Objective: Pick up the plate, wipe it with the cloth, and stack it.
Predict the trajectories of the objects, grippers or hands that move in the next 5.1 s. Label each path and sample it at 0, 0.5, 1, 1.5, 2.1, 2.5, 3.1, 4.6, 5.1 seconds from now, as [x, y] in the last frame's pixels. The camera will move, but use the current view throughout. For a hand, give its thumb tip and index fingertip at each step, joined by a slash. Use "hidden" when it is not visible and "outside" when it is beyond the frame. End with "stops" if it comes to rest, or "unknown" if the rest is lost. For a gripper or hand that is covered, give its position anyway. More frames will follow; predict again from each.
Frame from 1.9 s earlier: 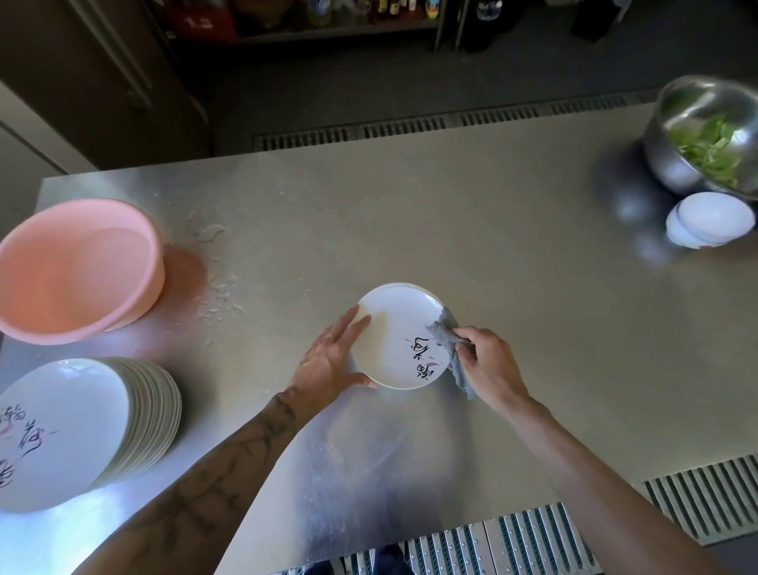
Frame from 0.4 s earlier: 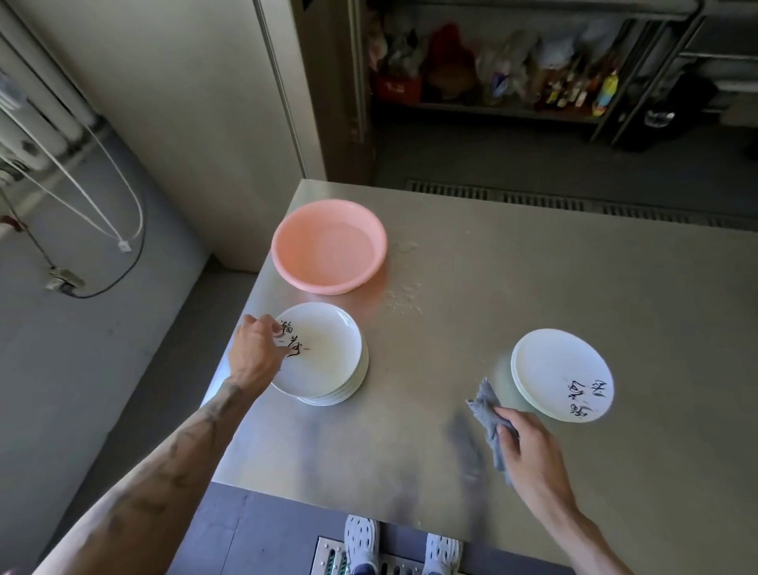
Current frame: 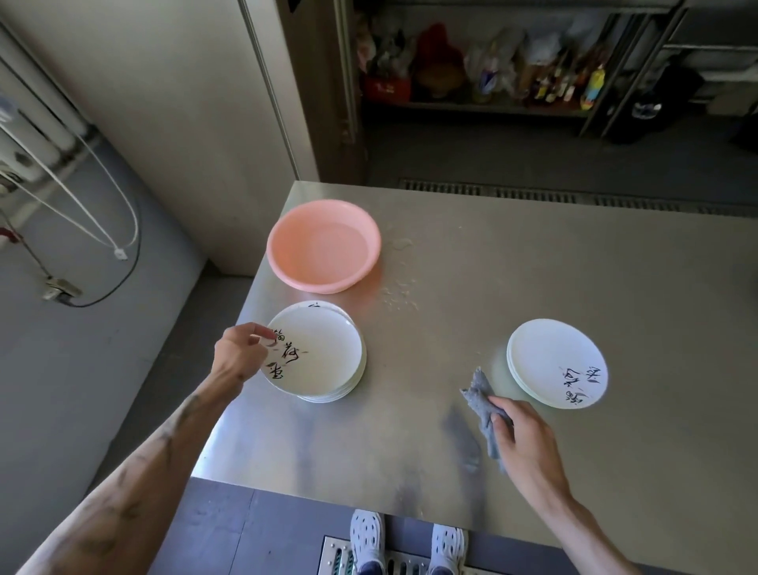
grey cloth: [484, 407] [479, 411] [448, 400] [436, 407] [450, 409] [460, 427] [442, 446] [426, 422] [448, 457]
white plate with calligraphy: [311, 349] [444, 436] [454, 436] stops
left hand: [256, 354]/[274, 339] [393, 420]/[416, 406] [434, 461]/[415, 395] [439, 463]/[416, 395] [441, 459]/[413, 395] [443, 462]/[414, 395] stops
right hand: [498, 419]/[480, 398] [496, 431]/[482, 413] [448, 421]/[443, 407] [433, 441]/[427, 407] [457, 430]/[454, 396] [469, 446]/[467, 412] [448, 481]/[436, 444] [428, 451]/[423, 413] [443, 493]/[444, 458]

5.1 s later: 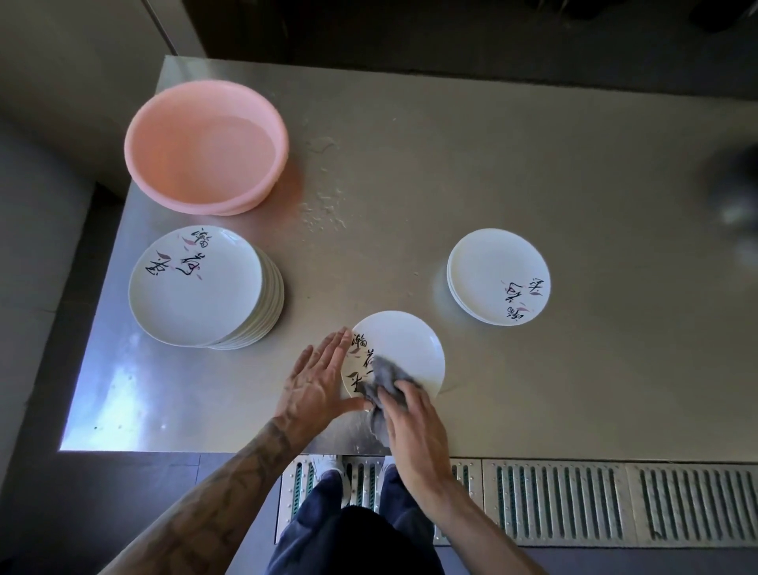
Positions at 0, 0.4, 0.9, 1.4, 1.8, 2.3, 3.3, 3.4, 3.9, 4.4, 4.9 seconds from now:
grey cloth: [384, 389] [394, 346] [422, 379] [468, 356] [409, 324] [368, 319] [363, 330] [375, 322] [367, 343] [387, 337] [399, 345]
white plate with calligraphy: [393, 364] [393, 364] [394, 365] [400, 342] [385, 355] [379, 369] [383, 358] [386, 360] [380, 367] [389, 368] [385, 332]
left hand: [376, 401]/[345, 329] [377, 403]/[346, 330] [373, 401]/[345, 334] [371, 379]/[377, 361] [360, 373]/[334, 321] [360, 408]/[335, 331] [365, 384]/[359, 352] [365, 386]/[361, 352] [361, 401]/[353, 367] [371, 390]/[360, 363] [365, 372]/[356, 346]
right hand: [379, 426]/[379, 391] [399, 366]/[396, 334] [431, 398]/[426, 370] [481, 371]/[480, 349] [424, 337]/[417, 314] [381, 333]/[373, 313] [378, 353]/[359, 331] [394, 335]/[378, 313] [383, 358]/[365, 330] [401, 345]/[393, 320] [401, 375]/[397, 335]

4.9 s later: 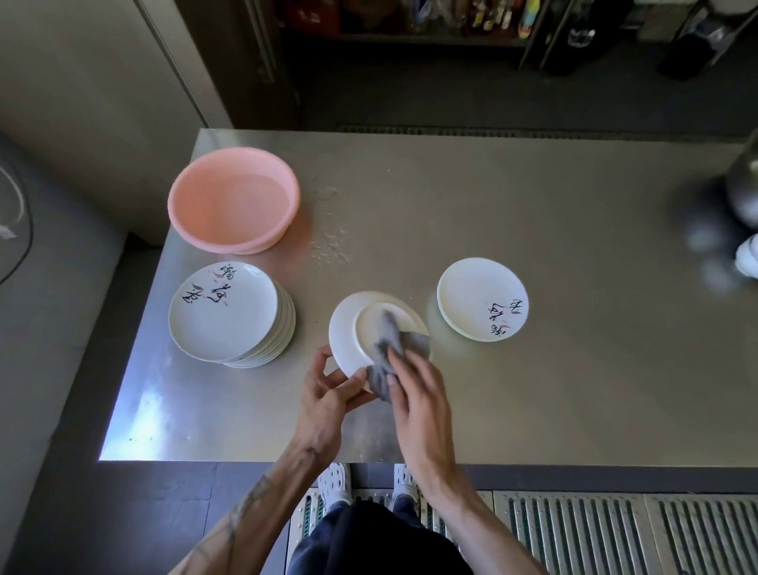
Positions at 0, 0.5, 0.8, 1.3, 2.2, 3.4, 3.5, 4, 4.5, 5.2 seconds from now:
grey cloth: [391, 352] [415, 343] [366, 315] [368, 311] [454, 351] [532, 329] [533, 326] [534, 320] [532, 318] [549, 310]
white plate with calligraphy: [379, 341] [379, 344] [382, 362] [386, 365] [411, 339] [484, 302] stops
left hand: [363, 375]/[355, 354] [367, 381]/[353, 355] [362, 385]/[355, 356] [358, 385]/[356, 357] [368, 361]/[371, 353] [430, 306]/[446, 304] [429, 306]/[445, 304] [449, 316]/[455, 301] [453, 334]/[461, 280] [461, 333]/[458, 274]
right hand: [393, 377]/[388, 344] [428, 351]/[425, 323] [383, 325]/[369, 301] [387, 313]/[373, 292] [463, 338]/[460, 322] [539, 313]/[530, 297] [539, 309]/[530, 294] [543, 313]/[530, 293] [545, 312]/[530, 293] [564, 314]/[553, 289]

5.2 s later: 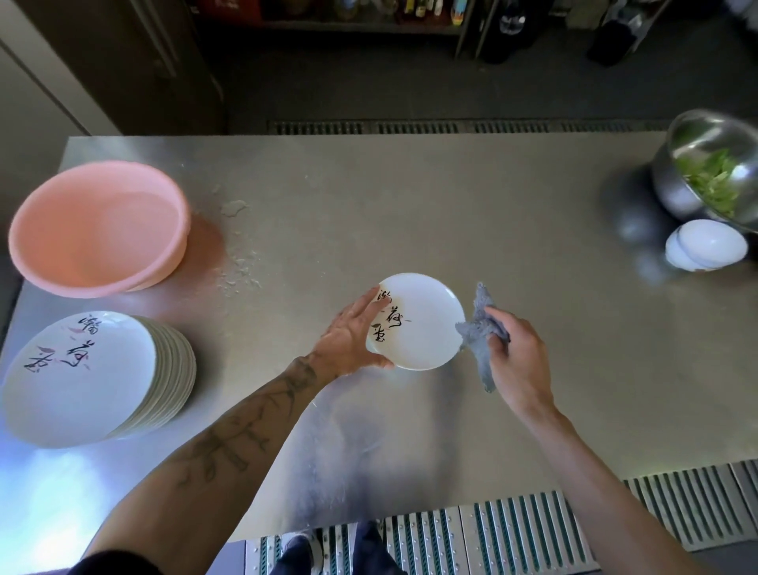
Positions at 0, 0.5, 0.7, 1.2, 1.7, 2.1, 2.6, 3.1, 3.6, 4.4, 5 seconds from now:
grey cloth: [481, 333] [371, 351] [336, 368] [324, 391] [321, 381] [308, 401] [272, 410] [293, 382] [262, 421] [267, 404] [281, 438]
white plate with calligraphy: [78, 379] [78, 379] [78, 379] [76, 384] [209, 416] [297, 425] [298, 419] stops
left hand: [390, 364]/[384, 296] [80, 367]/[64, 341] [56, 393]/[20, 368] outside/[25, 369] [128, 406]/[164, 380] [239, 419]/[264, 394] [279, 460]/[253, 389] [279, 461]/[249, 386] [277, 468]/[249, 389] stops
right hand: [497, 338]/[484, 310] [382, 352]/[371, 327] [348, 369]/[337, 344] [334, 391]/[322, 364] [334, 381]/[321, 353] [316, 415]/[315, 383] [283, 441]/[270, 400] [295, 406]/[302, 370] [265, 451]/[260, 427] [267, 433]/[257, 400] [285, 477]/[277, 440]

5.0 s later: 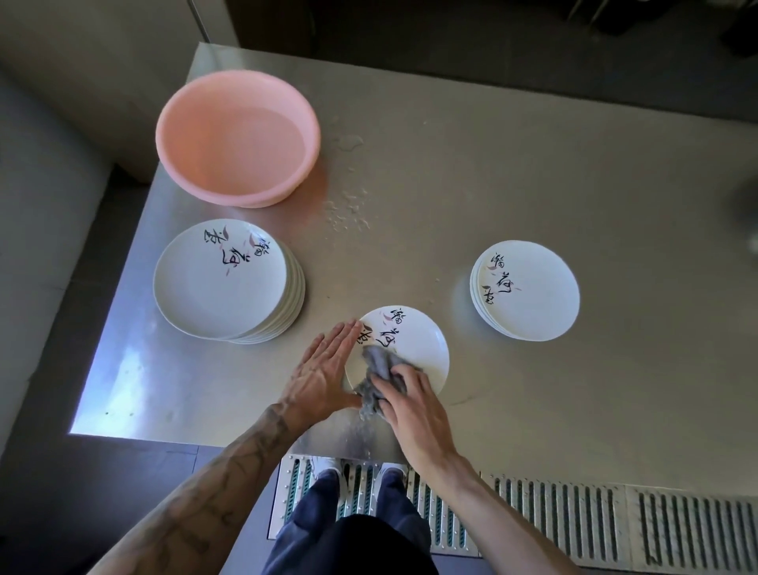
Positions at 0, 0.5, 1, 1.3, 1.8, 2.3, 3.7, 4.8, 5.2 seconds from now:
grey cloth: [378, 375] [362, 344] [379, 378] [403, 377] [445, 368] [440, 311] [454, 293] [422, 349] [436, 279]
white plate with calligraphy: [397, 358] [397, 357] [397, 358] [396, 359] [398, 359] [411, 357] [408, 369] [403, 333] [422, 372]
left hand: [371, 402]/[354, 320] [378, 403]/[353, 321] [370, 399]/[355, 320] [374, 404]/[355, 320] [375, 399]/[377, 343] [393, 354]/[379, 367] [377, 399]/[374, 357] [391, 376]/[379, 351] [401, 399]/[394, 365]
right hand: [377, 410]/[375, 375] [354, 381]/[351, 338] [375, 409]/[377, 377] [400, 409]/[395, 381] [453, 383]/[448, 363] [450, 330]/[441, 304] [459, 326]/[454, 284] [413, 396]/[421, 350] [453, 314]/[444, 274]

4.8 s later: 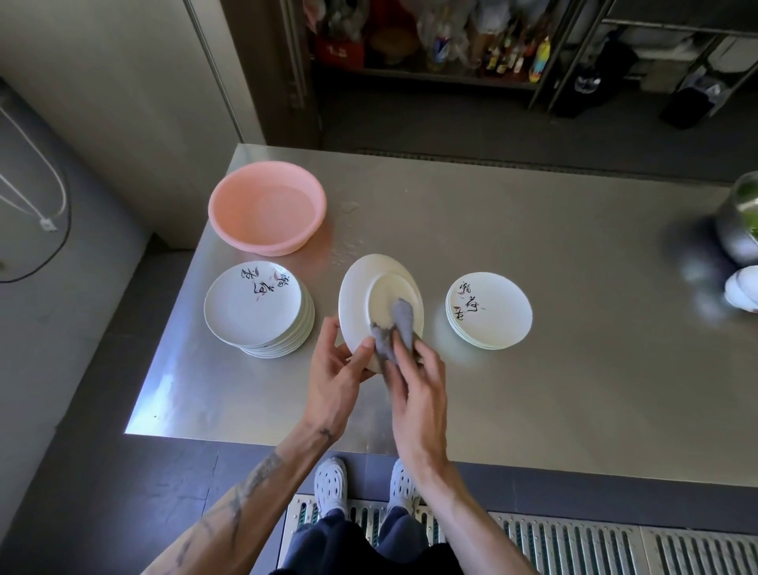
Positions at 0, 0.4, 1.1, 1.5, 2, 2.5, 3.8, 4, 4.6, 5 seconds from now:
grey cloth: [396, 330] [402, 283] [413, 291] [438, 351] [518, 330] [527, 344] [543, 331] [544, 329] [541, 324] [477, 314]
white plate with calligraphy: [380, 314] [393, 340] [397, 338] [421, 318] [508, 289] [510, 287] [500, 291] [500, 291] [501, 299] [494, 298]
left hand: [373, 342]/[365, 328] [380, 358]/[376, 338] [381, 352]/[377, 333] [399, 337]/[398, 323] [475, 301]/[471, 307] [473, 302]/[482, 307] [469, 326]/[466, 323] [480, 316]/[475, 279] [480, 328]/[466, 292] [278, 294]/[271, 278]
right hand: [391, 363]/[394, 330] [415, 306]/[407, 279] [424, 298]/[416, 282] [439, 358]/[437, 337] [531, 318]/[524, 306] [532, 327]/[525, 327] [553, 328]/[541, 323] [555, 326]/[543, 320] [549, 322]/[537, 314] [485, 313]/[478, 299]

